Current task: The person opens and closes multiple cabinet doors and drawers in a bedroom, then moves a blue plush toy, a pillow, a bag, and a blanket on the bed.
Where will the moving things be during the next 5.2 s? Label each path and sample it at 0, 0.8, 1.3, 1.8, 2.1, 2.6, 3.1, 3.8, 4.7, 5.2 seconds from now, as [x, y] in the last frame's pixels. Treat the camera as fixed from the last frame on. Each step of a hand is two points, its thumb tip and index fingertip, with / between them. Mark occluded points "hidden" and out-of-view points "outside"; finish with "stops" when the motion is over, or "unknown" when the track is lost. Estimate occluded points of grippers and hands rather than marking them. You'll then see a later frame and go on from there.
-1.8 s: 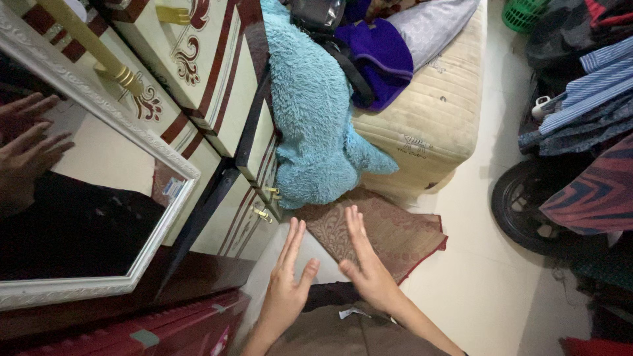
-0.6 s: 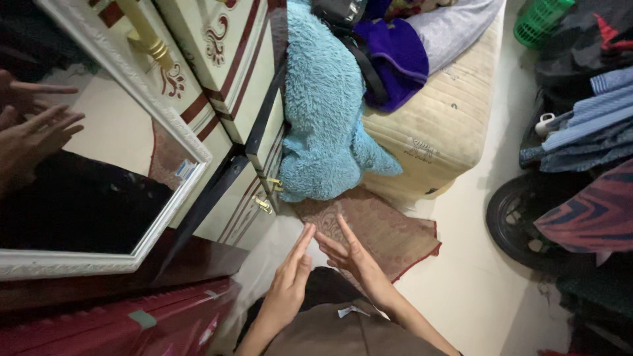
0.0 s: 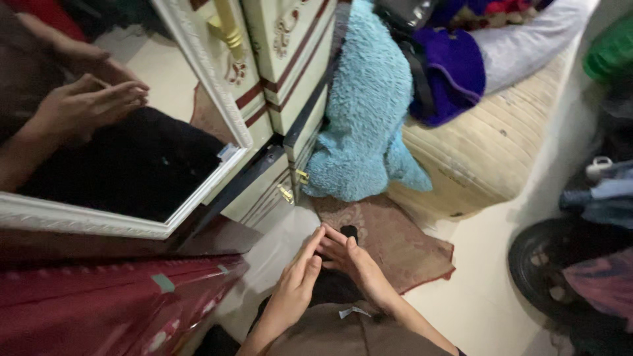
cream wardrobe door with broken gold handle: [292, 35] [292, 35] outside outside outside outside outside outside stops
mirrored wardrobe door: [119, 109] [119, 109] [119, 109] [119, 109] [119, 109] [119, 109] [119, 109] [119, 109] [49, 100] [37, 82]
left hand: [315, 257]/[318, 230] [327, 195]/[316, 182] [300, 202]/[285, 189] [320, 200]/[307, 187] [346, 180]/[337, 168] [380, 174]/[376, 166] [366, 178]/[361, 168] [341, 167]/[331, 158] [291, 144]/[258, 155] [307, 143]/[260, 173]
right hand: [353, 238]/[324, 225] [322, 135]/[309, 141] [299, 102]/[294, 118] [317, 113]/[297, 125] [350, 129]/[340, 135] [419, 126]/[405, 128] [445, 101]/[427, 99] [286, 115]/[277, 114] [264, 146]/[258, 117] [289, 145]/[279, 148]

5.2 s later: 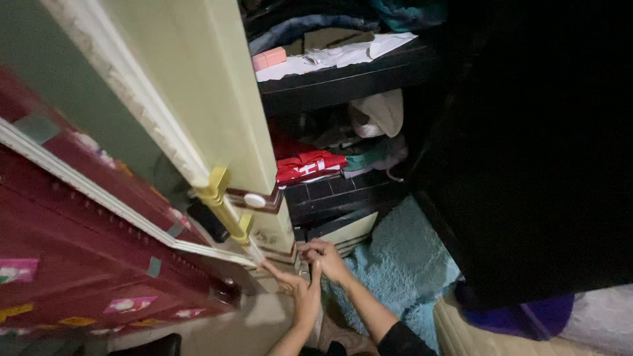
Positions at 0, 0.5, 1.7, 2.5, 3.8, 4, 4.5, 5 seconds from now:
mirrored wardrobe door: [168, 129] [154, 124] outside [31, 277] stops
small cream cabinet door with gold handle: [260, 273] [260, 273] [260, 273] [260, 273] [233, 266] [217, 279] [203, 303] [199, 306]
left hand: [317, 264]/[264, 263] [296, 303]/[247, 302] outside [216, 337]/[212, 322] [285, 293]/[279, 266] [261, 315]/[263, 296] [210, 352]/[212, 343] outside/[202, 349]
right hand: [307, 253]/[298, 250] [285, 287]/[288, 284] outside [209, 351]/[210, 344] [283, 288]/[282, 274] [276, 322]/[267, 316] [252, 355]/[247, 348] [281, 315]/[272, 309]

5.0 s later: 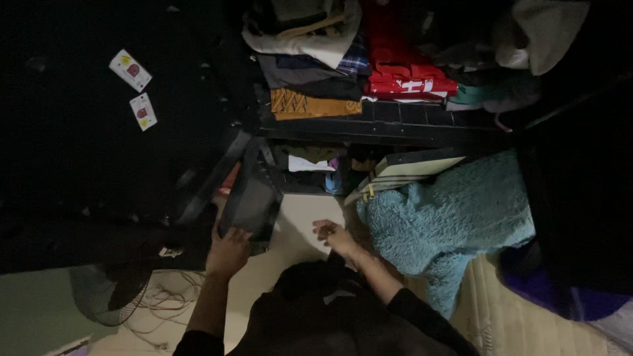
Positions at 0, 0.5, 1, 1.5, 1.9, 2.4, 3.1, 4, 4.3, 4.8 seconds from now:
cream wardrobe door with broken gold handle: [589, 158] [589, 158] [589, 158] [589, 158] outside [625, 102] [599, 78] stops
small cream cabinet door with gold handle: [250, 196] [244, 209] stops
small cream cabinet door with gold handle: [405, 172] [409, 174] [415, 167] [402, 193] stops
large blue plush toy: [460, 216] [460, 216] [460, 216] [460, 216] [460, 216] [460, 216] [460, 216] [522, 196] [539, 205] outside
left hand: [246, 244]/[246, 234] [298, 225]/[305, 216] [359, 195]/[364, 187] [390, 216]/[396, 211] [421, 227]/[430, 222] [433, 241]/[423, 207] [435, 225]/[417, 213] [452, 239]/[444, 235] [470, 247]/[459, 234] [541, 275]/[532, 255]
right hand: [322, 235]/[315, 226] [375, 169]/[380, 158] [387, 165]/[387, 151] [488, 237]/[518, 252] [522, 273]/[561, 296] [420, 235]/[448, 223] [483, 255]/[487, 254] [523, 233]/[518, 231] [559, 258]/[550, 254] outside

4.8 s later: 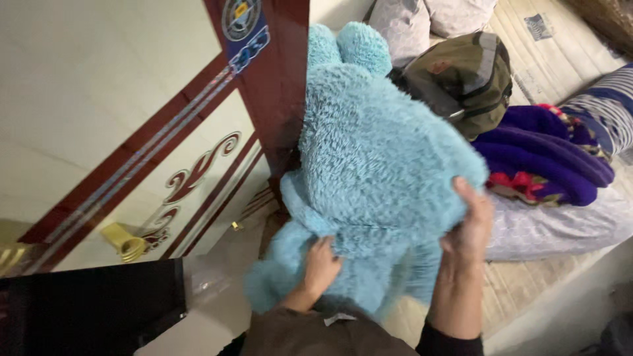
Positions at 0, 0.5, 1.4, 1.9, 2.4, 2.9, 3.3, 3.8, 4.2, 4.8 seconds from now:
cream wardrobe door with broken gold handle: [109, 114] [109, 114] [109, 114] [109, 114] [64, 100] [226, 121] [342, 116] [409, 126] [337, 150] [337, 150]
small cream cabinet door with gold handle: [252, 210] [252, 210] [252, 210] [252, 210] [252, 210] [252, 210] [252, 210] [252, 210] [252, 210] [247, 191]
large blue plush toy: [381, 168] [463, 103] [490, 155] [439, 153] [438, 290] stops
left hand: [343, 254]/[334, 235] [488, 213]/[491, 195] [442, 205]/[462, 170] [332, 221]/[334, 201] [182, 244]/[148, 238] [211, 279]/[213, 262] [258, 292]/[266, 273] [263, 294]/[269, 279] [258, 291]/[261, 277] [225, 302]/[227, 288]

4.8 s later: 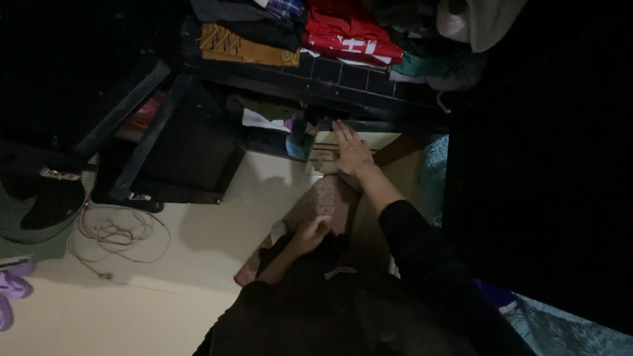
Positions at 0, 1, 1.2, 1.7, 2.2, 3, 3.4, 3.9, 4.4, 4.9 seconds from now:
small cream cabinet door with gold handle: [361, 153] [368, 173] [370, 173] [383, 164] [384, 152] [380, 138] [380, 137] [390, 134] [392, 181] [408, 192]
left hand: [330, 226]/[333, 217] [306, 225]/[307, 214] [307, 224]/[307, 214] [330, 214]/[329, 201] [333, 180]/[332, 155] [325, 153]/[330, 120] [324, 148]/[332, 116] [322, 150]/[330, 133] [318, 184]/[328, 177] [314, 193]/[319, 185]
right hand: [336, 159]/[335, 124] [348, 170]/[355, 166] [351, 173]/[356, 170] [352, 168]/[355, 161] [358, 159]/[356, 139] [347, 128]/[355, 109] [355, 116]/[353, 105] [347, 112]/[357, 112] [406, 209]/[409, 207] [425, 221]/[430, 221]

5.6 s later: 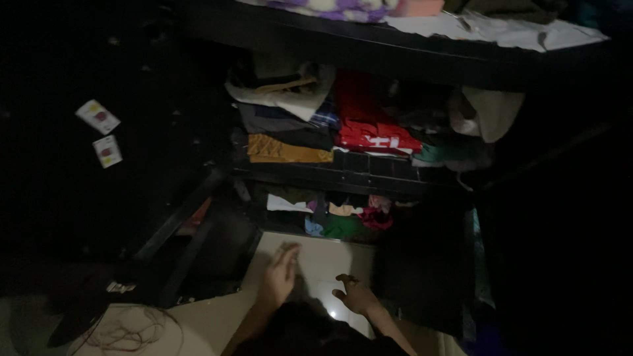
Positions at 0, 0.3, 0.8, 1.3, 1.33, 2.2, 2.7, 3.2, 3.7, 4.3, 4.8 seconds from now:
cream wardrobe door with broken gold handle: [564, 218] [564, 218] [564, 218] [564, 218] [564, 218] [564, 218] [564, 218] [564, 218] [564, 218] outside outside
mirrored wardrobe door: [99, 148] [99, 148] [66, 135] [221, 90] [240, 86] [322, 86] [266, 100] [310, 112] [356, 116] [317, 42] [306, 48]
small cream cabinet door with gold handle: [218, 247] [218, 247] [218, 247] [220, 237] [220, 237] [224, 221] [221, 241] [234, 231] stops
left hand: [293, 264]/[295, 246] [184, 273]/[160, 264] [67, 283]/[13, 285] [130, 304]/[117, 286] [134, 308]/[125, 287] [159, 303]/[147, 277] [169, 307]/[153, 277] [217, 320]/[209, 283] [288, 319]/[298, 285] [351, 226]/[361, 196] [349, 223]/[359, 190]
right hand: [335, 291]/[340, 279] [310, 291]/[311, 280] [230, 300]/[229, 285] [149, 320]/[174, 278] [152, 316]/[178, 277] [163, 296]/[194, 276] [159, 325]/[179, 302] [252, 331]/[263, 318] [351, 325]/[355, 316] outside outside

